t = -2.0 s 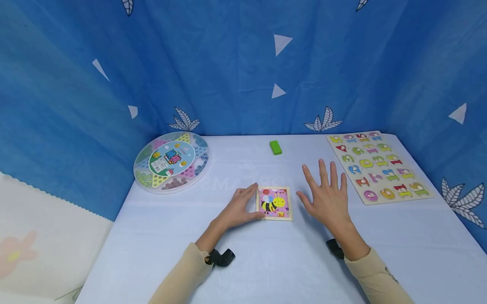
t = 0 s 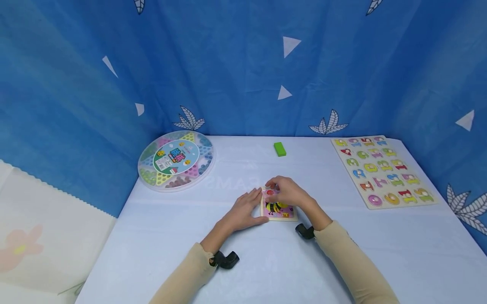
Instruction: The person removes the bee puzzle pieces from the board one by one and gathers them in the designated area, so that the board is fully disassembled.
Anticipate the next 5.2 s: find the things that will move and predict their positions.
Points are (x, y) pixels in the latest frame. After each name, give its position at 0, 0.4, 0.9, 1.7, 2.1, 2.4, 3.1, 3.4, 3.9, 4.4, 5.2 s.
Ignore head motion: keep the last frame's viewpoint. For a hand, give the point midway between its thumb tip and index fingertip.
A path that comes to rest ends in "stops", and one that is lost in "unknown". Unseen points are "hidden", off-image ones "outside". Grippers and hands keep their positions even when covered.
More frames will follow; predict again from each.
pink jigsaw piece with red pattern: (269, 193) (269, 193) (269, 193) (269, 193) (270, 193) (269, 193) (269, 193) (269, 192) (269, 193) (270, 193) (285, 191)
right hand: (265, 195) (267, 196) (266, 196) (267, 198) (266, 197) (267, 197) (267, 196) (267, 196) (268, 197) (268, 197) (285, 193)

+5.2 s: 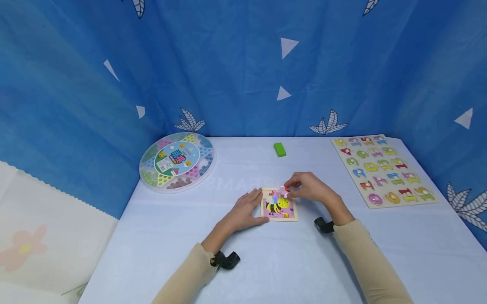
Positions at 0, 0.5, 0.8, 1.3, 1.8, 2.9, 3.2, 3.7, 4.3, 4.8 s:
pink jigsaw piece with red pattern: (285, 191) (296, 192) (301, 192) stops
right hand: (285, 193) (297, 194) (300, 195) (302, 195) (301, 193) (277, 194) stops

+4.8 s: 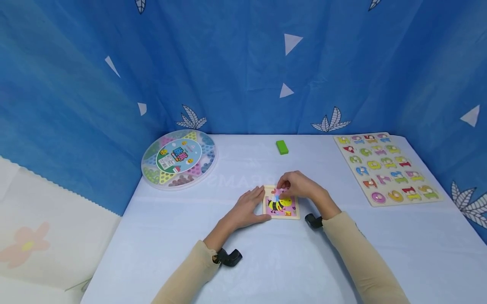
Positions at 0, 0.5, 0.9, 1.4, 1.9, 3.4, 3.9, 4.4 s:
pink jigsaw piece with blue wing tip: (280, 191) (280, 191) (280, 191) (280, 191) (279, 192) (295, 189) (308, 190) (317, 191)
right hand: (278, 195) (278, 194) (278, 194) (279, 195) (280, 195) (294, 193) (310, 193) (319, 194)

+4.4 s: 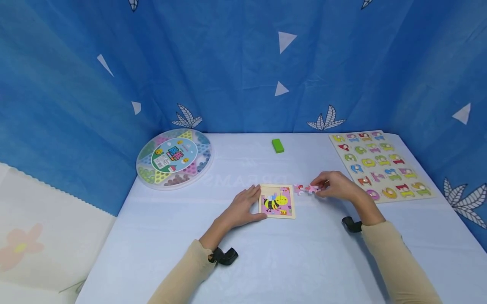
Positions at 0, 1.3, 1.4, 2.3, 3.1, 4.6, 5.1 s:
right hand: (315, 192) (312, 192) (313, 192) (312, 191) (307, 190) (283, 195) (284, 196)

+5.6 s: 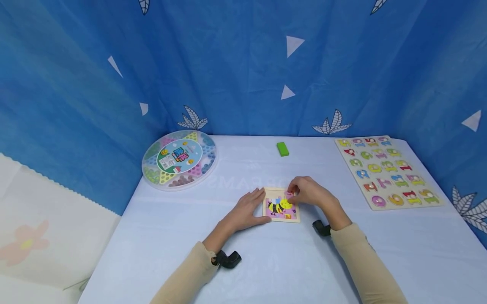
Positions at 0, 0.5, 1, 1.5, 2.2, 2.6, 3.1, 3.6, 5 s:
pink jigsaw piece with bee antennae: (291, 195) (291, 195) (291, 195) (291, 195) (290, 195) (290, 195) (291, 196) (301, 196) (329, 197)
right hand: (288, 199) (289, 199) (289, 200) (290, 199) (289, 198) (290, 198) (291, 198) (301, 198) (330, 199)

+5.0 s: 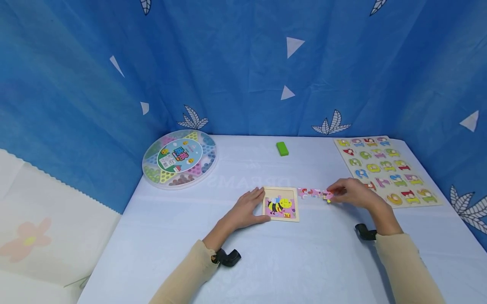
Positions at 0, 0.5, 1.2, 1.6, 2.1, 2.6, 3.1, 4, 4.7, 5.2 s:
right hand: (329, 198) (334, 198) (331, 197) (331, 197) (328, 194) (311, 193) (293, 196) (269, 204) stops

